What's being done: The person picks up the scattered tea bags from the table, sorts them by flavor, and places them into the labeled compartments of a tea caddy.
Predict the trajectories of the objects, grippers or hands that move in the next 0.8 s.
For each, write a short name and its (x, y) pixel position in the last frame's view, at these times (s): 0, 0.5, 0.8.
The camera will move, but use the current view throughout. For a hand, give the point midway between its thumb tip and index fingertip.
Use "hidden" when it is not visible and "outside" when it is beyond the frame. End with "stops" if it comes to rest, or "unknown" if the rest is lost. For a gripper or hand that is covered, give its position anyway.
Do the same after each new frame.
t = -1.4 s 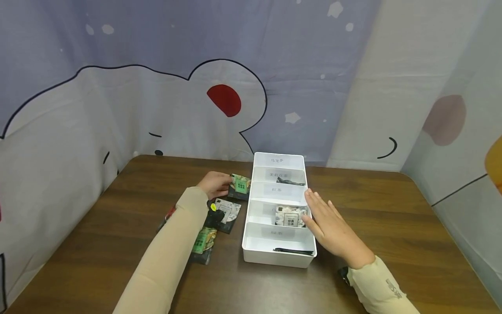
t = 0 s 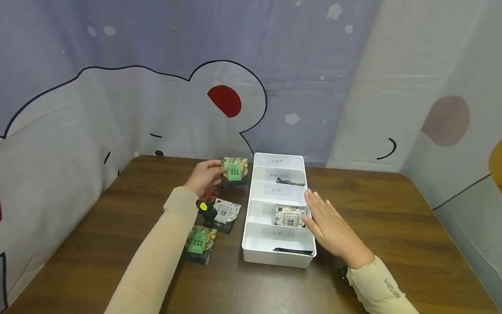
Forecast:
green tea bag: (235, 171) (239, 161) (246, 152)
left hand: (222, 166) (225, 155) (232, 147)

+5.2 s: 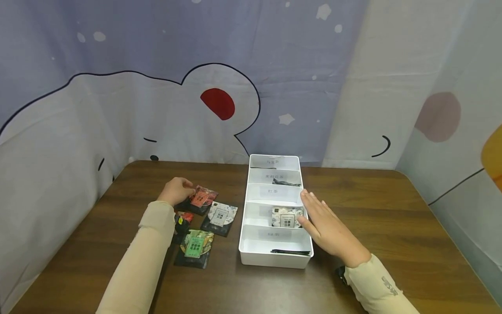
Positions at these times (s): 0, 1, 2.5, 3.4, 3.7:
red tea bag: (200, 200) (202, 197) (213, 175) (236, 173) (246, 174)
left hand: (192, 187) (193, 187) (200, 170) (222, 168) (231, 168)

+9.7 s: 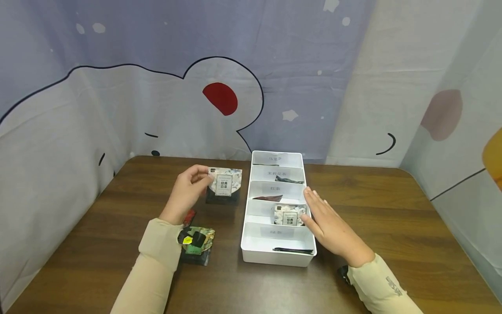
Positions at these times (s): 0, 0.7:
white tea bag: (224, 185) (243, 187)
left hand: (211, 175) (226, 179)

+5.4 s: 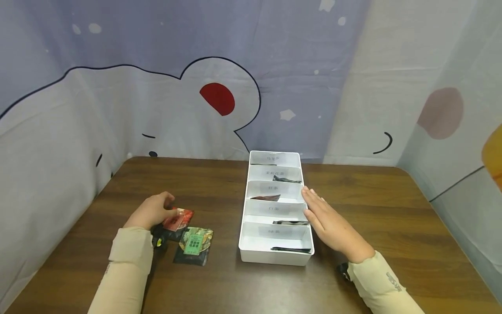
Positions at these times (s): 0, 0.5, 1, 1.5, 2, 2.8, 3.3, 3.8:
red tea bag: (176, 222) (176, 222) (176, 220) (177, 217) (182, 208) (201, 198) (213, 192) (221, 183)
left hand: (175, 206) (173, 211) (171, 209) (173, 201) (177, 191) (192, 186) (201, 184) (207, 175)

